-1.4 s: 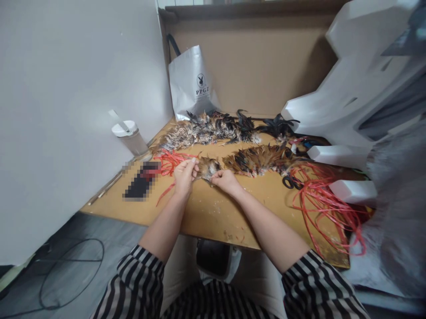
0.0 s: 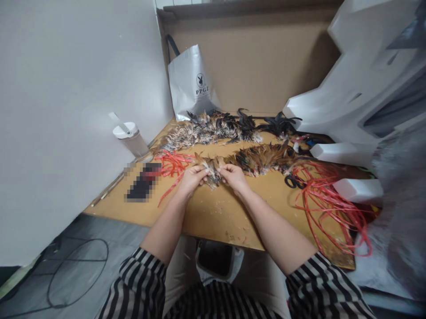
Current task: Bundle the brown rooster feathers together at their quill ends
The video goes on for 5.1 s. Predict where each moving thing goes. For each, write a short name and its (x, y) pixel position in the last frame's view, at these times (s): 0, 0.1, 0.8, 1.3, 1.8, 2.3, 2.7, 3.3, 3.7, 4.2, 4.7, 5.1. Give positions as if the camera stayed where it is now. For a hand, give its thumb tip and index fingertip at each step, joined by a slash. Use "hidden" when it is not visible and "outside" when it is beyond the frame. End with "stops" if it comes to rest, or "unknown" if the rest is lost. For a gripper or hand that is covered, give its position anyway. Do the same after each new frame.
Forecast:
left hand: (210, 169)/(210, 174) (209, 169)/(210, 173) (214, 180)/(210, 180) (213, 179)/(213, 179) (213, 179)/(211, 179) (213, 180)/(211, 180) (213, 180)/(210, 180) (212, 179)/(212, 181) (209, 177)/(207, 176) stops
right hand: (218, 169)/(220, 173) (215, 174)/(218, 178) (211, 176)/(213, 178) (214, 172)/(215, 173) (213, 173)/(213, 175) (213, 175)/(213, 177) (212, 176)/(212, 177) (213, 176)/(214, 177) (211, 178)/(212, 179) (212, 176)/(213, 175) stops

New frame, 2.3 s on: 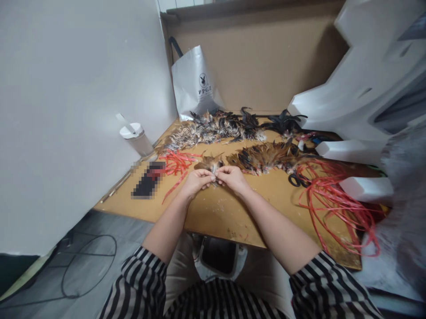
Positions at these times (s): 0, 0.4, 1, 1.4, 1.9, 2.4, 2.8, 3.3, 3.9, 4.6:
small bunch of brown rooster feathers: (213, 167) (212, 167) (212, 166) (210, 166) (211, 165) (211, 166) (212, 165) (212, 165) (212, 165) (198, 164)
left hand: (215, 178)/(213, 178) (215, 177)/(212, 178) (214, 177)/(214, 179) (212, 175)/(210, 174) (215, 176)/(213, 175) (212, 173)/(212, 174) (214, 174)/(214, 173) (216, 177)/(216, 178) (215, 177)/(216, 177) (204, 169)/(205, 171)
right hand: (215, 173)/(215, 175) (214, 174)/(215, 175) (215, 174)/(216, 175) (213, 176)/(214, 177) (214, 174)/(215, 173) (215, 171)/(217, 172) (215, 171)/(217, 172) (214, 172)/(216, 175) (214, 172)/(216, 177) (222, 181)/(221, 182)

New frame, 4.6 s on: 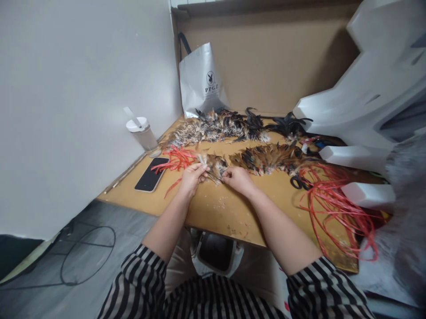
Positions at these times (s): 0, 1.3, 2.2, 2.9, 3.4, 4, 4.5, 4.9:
small bunch of brown rooster feathers: (202, 160) (213, 164) (214, 164) (216, 161) (201, 157) (211, 162) stops
left hand: (207, 166)/(208, 168) (217, 174)/(214, 173) (217, 174)/(215, 174) (218, 174)/(217, 175) (206, 165)/(206, 166) (213, 171)/(214, 170) stops
right hand: (224, 179)/(223, 180) (217, 173)/(219, 172) (217, 171)/(220, 172) (218, 170)/(218, 171) (222, 180)/(221, 181) (222, 169)/(226, 170) (218, 170)/(222, 173) (218, 172)/(216, 169)

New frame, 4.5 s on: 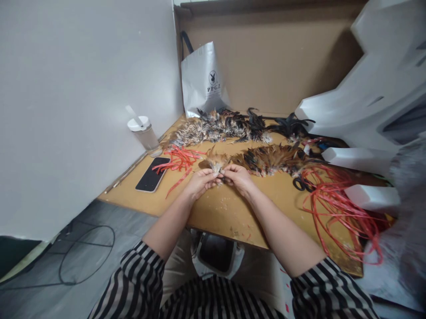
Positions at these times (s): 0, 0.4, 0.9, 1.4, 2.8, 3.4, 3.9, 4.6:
small bunch of brown rooster feathers: (216, 165) (214, 164) (215, 164) (217, 165) (202, 157) (202, 156) (207, 158) (216, 163)
left hand: (219, 175)/(220, 174) (216, 175)/(217, 173) (216, 177)/(217, 175) (217, 179)/(219, 177) (208, 166)/(207, 166) (208, 166)/(207, 166) (211, 168)/(210, 168) (217, 173)/(218, 173)
right hand: (220, 171)/(225, 173) (221, 173)/(219, 170) (219, 176)/(218, 172) (220, 175)/(219, 173) (220, 177)/(220, 179) (221, 179)/(221, 181) (222, 173)/(227, 172) (222, 172)/(225, 175)

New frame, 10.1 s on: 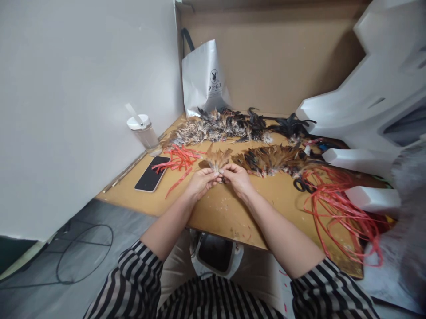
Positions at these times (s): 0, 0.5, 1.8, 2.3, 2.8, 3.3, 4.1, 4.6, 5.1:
small bunch of brown rooster feathers: (218, 161) (218, 160) (209, 163) (197, 159) (197, 158) (210, 161) (210, 161) (212, 161) (215, 162)
left hand: (219, 174)/(219, 173) (221, 175)/(219, 175) (214, 172)/(215, 170) (204, 165)/(205, 162) (205, 166)/(205, 163) (215, 172)/(216, 171) stops
right hand: (220, 170)/(223, 171) (220, 171)/(223, 173) (215, 174)/(215, 167) (223, 180)/(223, 182) (222, 176)/(223, 178) (218, 171)/(218, 171) (216, 172)/(218, 172) (215, 173)/(218, 173) (218, 170)/(220, 172)

